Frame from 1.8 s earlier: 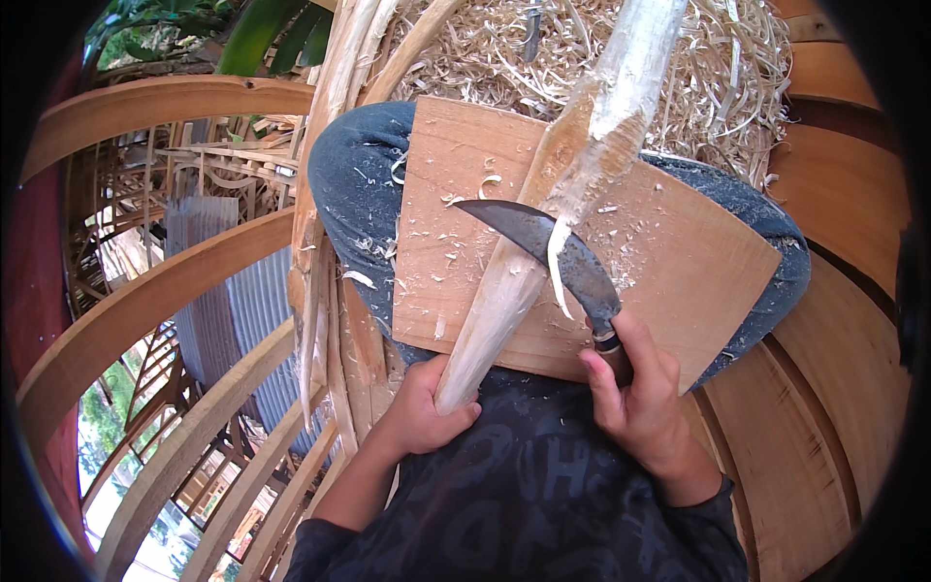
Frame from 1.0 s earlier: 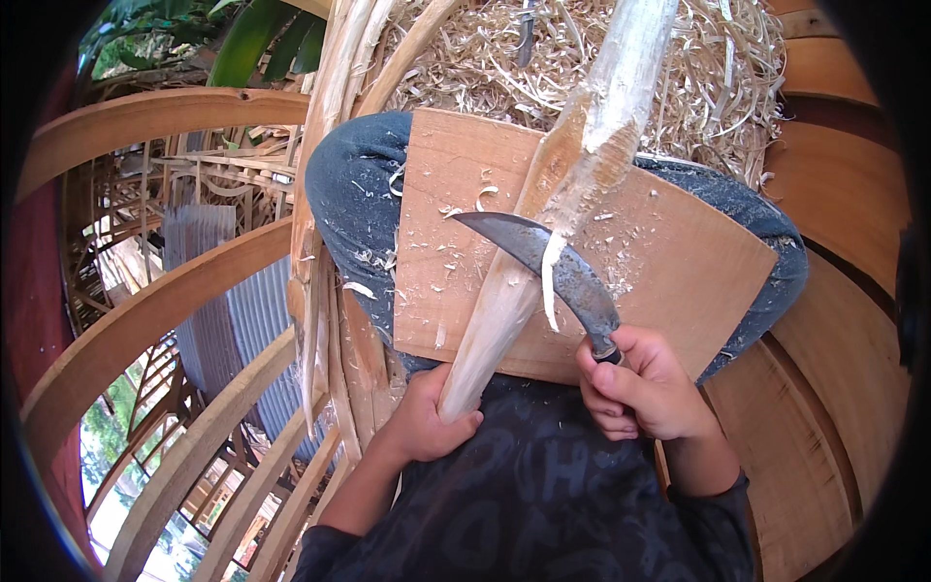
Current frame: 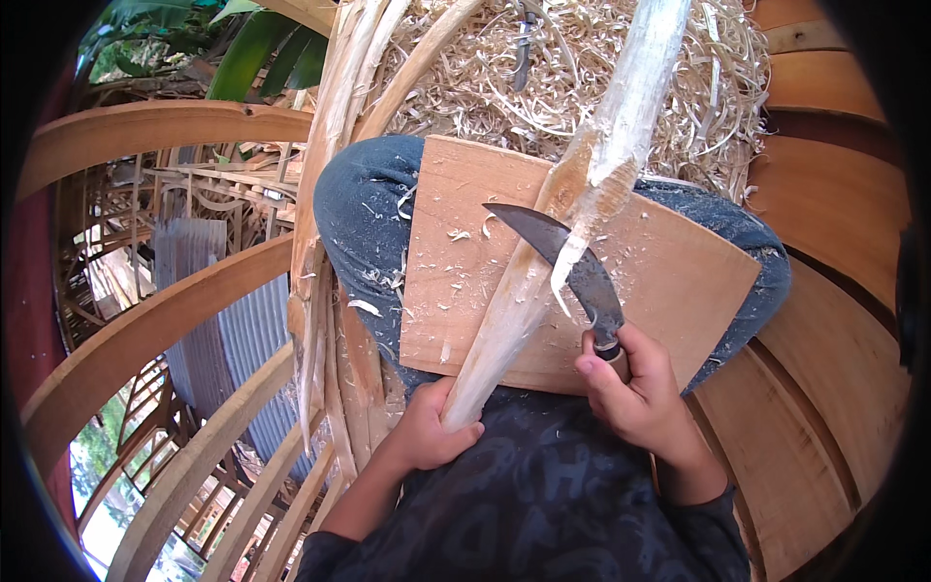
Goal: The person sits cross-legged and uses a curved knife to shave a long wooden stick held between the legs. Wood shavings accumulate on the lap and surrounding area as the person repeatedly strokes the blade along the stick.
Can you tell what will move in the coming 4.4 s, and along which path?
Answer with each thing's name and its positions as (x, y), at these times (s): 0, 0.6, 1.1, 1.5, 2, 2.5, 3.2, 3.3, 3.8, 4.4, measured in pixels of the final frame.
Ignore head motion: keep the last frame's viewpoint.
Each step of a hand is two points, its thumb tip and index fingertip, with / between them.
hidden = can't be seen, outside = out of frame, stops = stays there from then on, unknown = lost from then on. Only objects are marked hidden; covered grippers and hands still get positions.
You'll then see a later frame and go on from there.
curved knife: (586, 276) (543, 305) (592, 262) (532, 354) (567, 313) (789, 178) (612, 254) (579, 315) (609, 251) (600, 258)
long pale wooden stick with a knot: (579, 199) (559, 195) (561, 191) (583, 182) (596, 172) (597, 167) stops
left hand: (483, 428)/(473, 402) (480, 423)/(470, 400) (482, 423)/(470, 400) (484, 420)/(477, 395) (492, 418)/(478, 390) stops
right hand: (583, 358)/(591, 350) (577, 368)/(565, 364) (600, 348)/(587, 340) (604, 346)/(594, 339) (622, 342)/(617, 334) (745, 260)/(730, 260) (638, 320)/(620, 316) (618, 346)/(603, 340) (633, 323)/(620, 309) (608, 356)/(601, 337)

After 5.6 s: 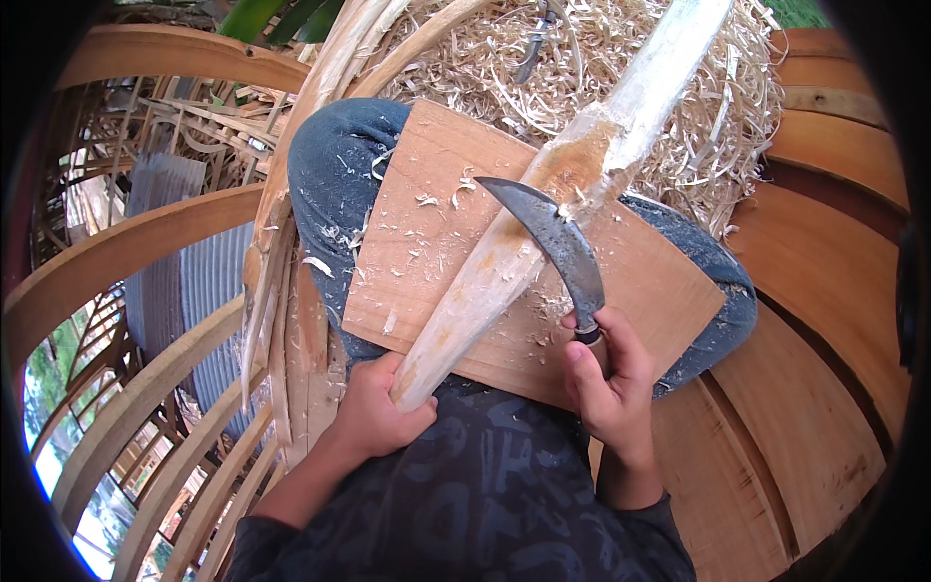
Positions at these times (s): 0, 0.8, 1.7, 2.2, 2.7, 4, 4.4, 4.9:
curved knife: (572, 256) (573, 252) (613, 249) (582, 246) (576, 262) (596, 262) (593, 243) (594, 241)
long pale wooden stick with a knot: (576, 169) (576, 167) (587, 152) (583, 165) (582, 170) (584, 166) (584, 159) (590, 158)
right hand: (565, 349)/(570, 316) (562, 346)/(571, 312) (578, 325)/(603, 296) (561, 347)/(571, 309) (549, 360)/(560, 326) (555, 325)/(586, 300) (560, 355)/(558, 320) (565, 342)/(557, 316)

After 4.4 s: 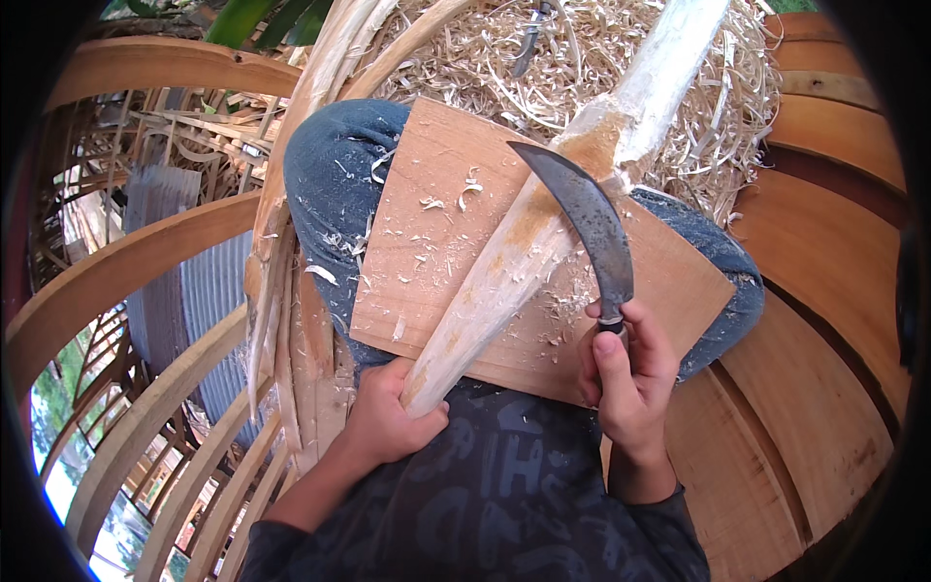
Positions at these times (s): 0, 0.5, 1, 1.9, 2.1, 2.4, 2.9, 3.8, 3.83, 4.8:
curved knife: (605, 240) (607, 238) (608, 239) (506, 320) (612, 241) (685, 246) (618, 244) (683, 248) (618, 254) (492, 322)
long pale wooden stick with a knot: (591, 153) (597, 152) (594, 148) (582, 163) (597, 152) (583, 165) (602, 146) (585, 162) (589, 151) (573, 164)
right hand: (575, 355)/(572, 319) (581, 342)/(572, 316) (572, 349)/(563, 325) (555, 374)/(559, 332) (586, 336)/(607, 300) (602, 336)/(621, 304) (591, 320)/(617, 287) (597, 339)/(618, 301) (579, 349)/(597, 309) (548, 364)/(547, 325)

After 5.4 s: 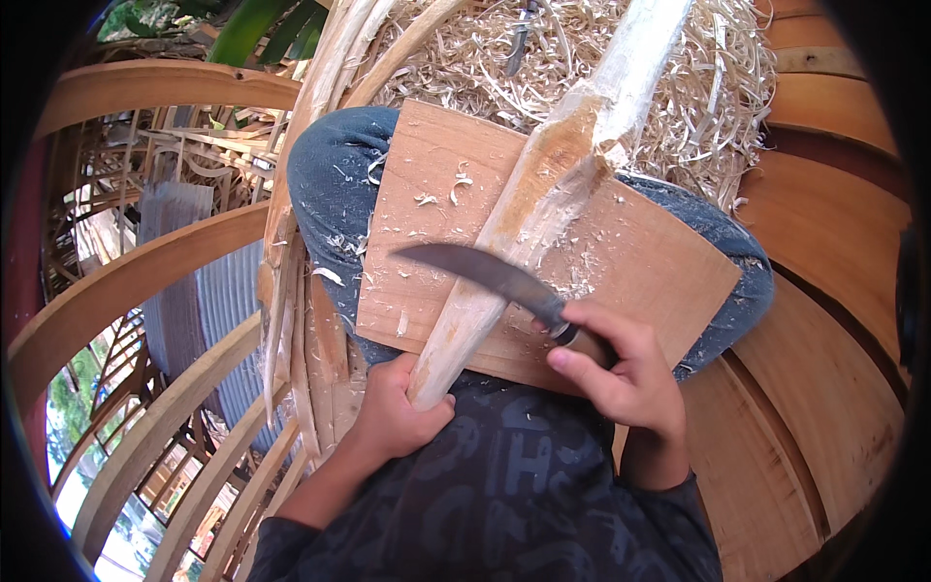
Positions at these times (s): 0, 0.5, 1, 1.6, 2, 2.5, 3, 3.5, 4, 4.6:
curved knife: (524, 291) (554, 279) (549, 296) (612, 206) (662, 230) (519, 300) (528, 260) (553, 247) (567, 240) (552, 244)
long pale wooden stick with a knot: (564, 157) (558, 156) (542, 155) (516, 178) (543, 166) (547, 170) (555, 161) (567, 160) stops
left hand: (447, 398)/(437, 379) (443, 398)/(437, 384) (440, 401)/(433, 380) (430, 410)/(435, 391) stops
right hand: (591, 321)/(591, 281) (601, 337)/(590, 300) (589, 358)/(579, 324) (638, 289)/(630, 264) (626, 335)/(617, 306) (580, 341)/(567, 316) (551, 350)/(540, 330) (568, 334)/(559, 308) (579, 328)/(576, 297) (560, 332)/(561, 311)

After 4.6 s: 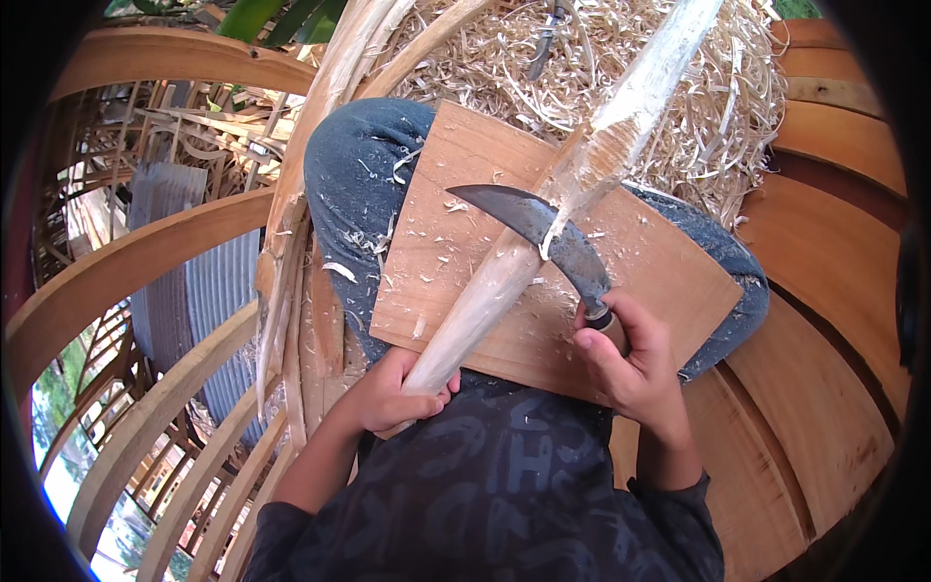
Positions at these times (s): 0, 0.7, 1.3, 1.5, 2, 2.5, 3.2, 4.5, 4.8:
curved knife: (572, 253) (493, 341) (576, 235) (561, 245) (504, 314) (492, 338) (677, 220) (545, 301) (553, 288)
right hand: (576, 339)/(576, 319) (553, 362)/(540, 359) (577, 321)/(579, 292) (563, 322)/(572, 288) (583, 329)/(568, 328) (574, 351)/(560, 338) (656, 334)/(647, 321) (580, 323)/(610, 316) (559, 314)/(608, 318)

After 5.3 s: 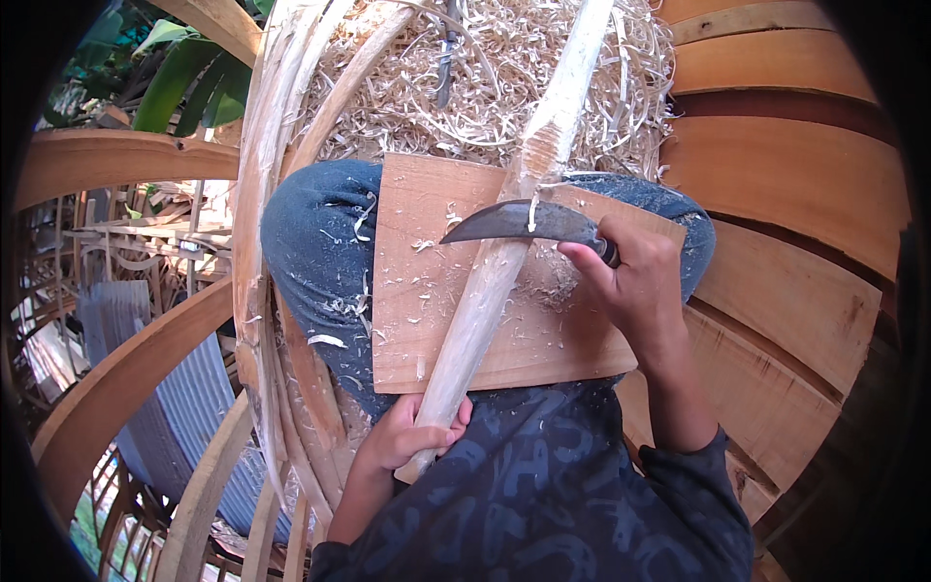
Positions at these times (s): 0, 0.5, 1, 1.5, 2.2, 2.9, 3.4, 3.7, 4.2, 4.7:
curved knife: (553, 223) (517, 272) (552, 218) (519, 304) (542, 218) (507, 258) (623, 150) (570, 218) (598, 225) (615, 255)
long pale wooden stick with a knot: (532, 172) (525, 182) (536, 171) (514, 179) (470, 166) (459, 176) (458, 175) (477, 166) (518, 164) (519, 172)
left hand: (453, 438)/(466, 417) (459, 438)/(472, 413) (461, 439)/(474, 412) (458, 440)/(467, 412) (444, 443)/(453, 416) (438, 441)/(446, 417) (442, 442)/(447, 419) (448, 438)/(454, 413) (473, 427)/(465, 420) (483, 424)/(437, 422)
right hand: (544, 271)/(592, 277) (548, 270)/(603, 274) (550, 263)/(599, 269) (557, 307)/(579, 291) (583, 286)/(579, 246) (557, 324)/(544, 286) (640, 236)/(620, 224) (598, 285)/(591, 262) (596, 277)/(599, 280) (601, 282)/(604, 289)

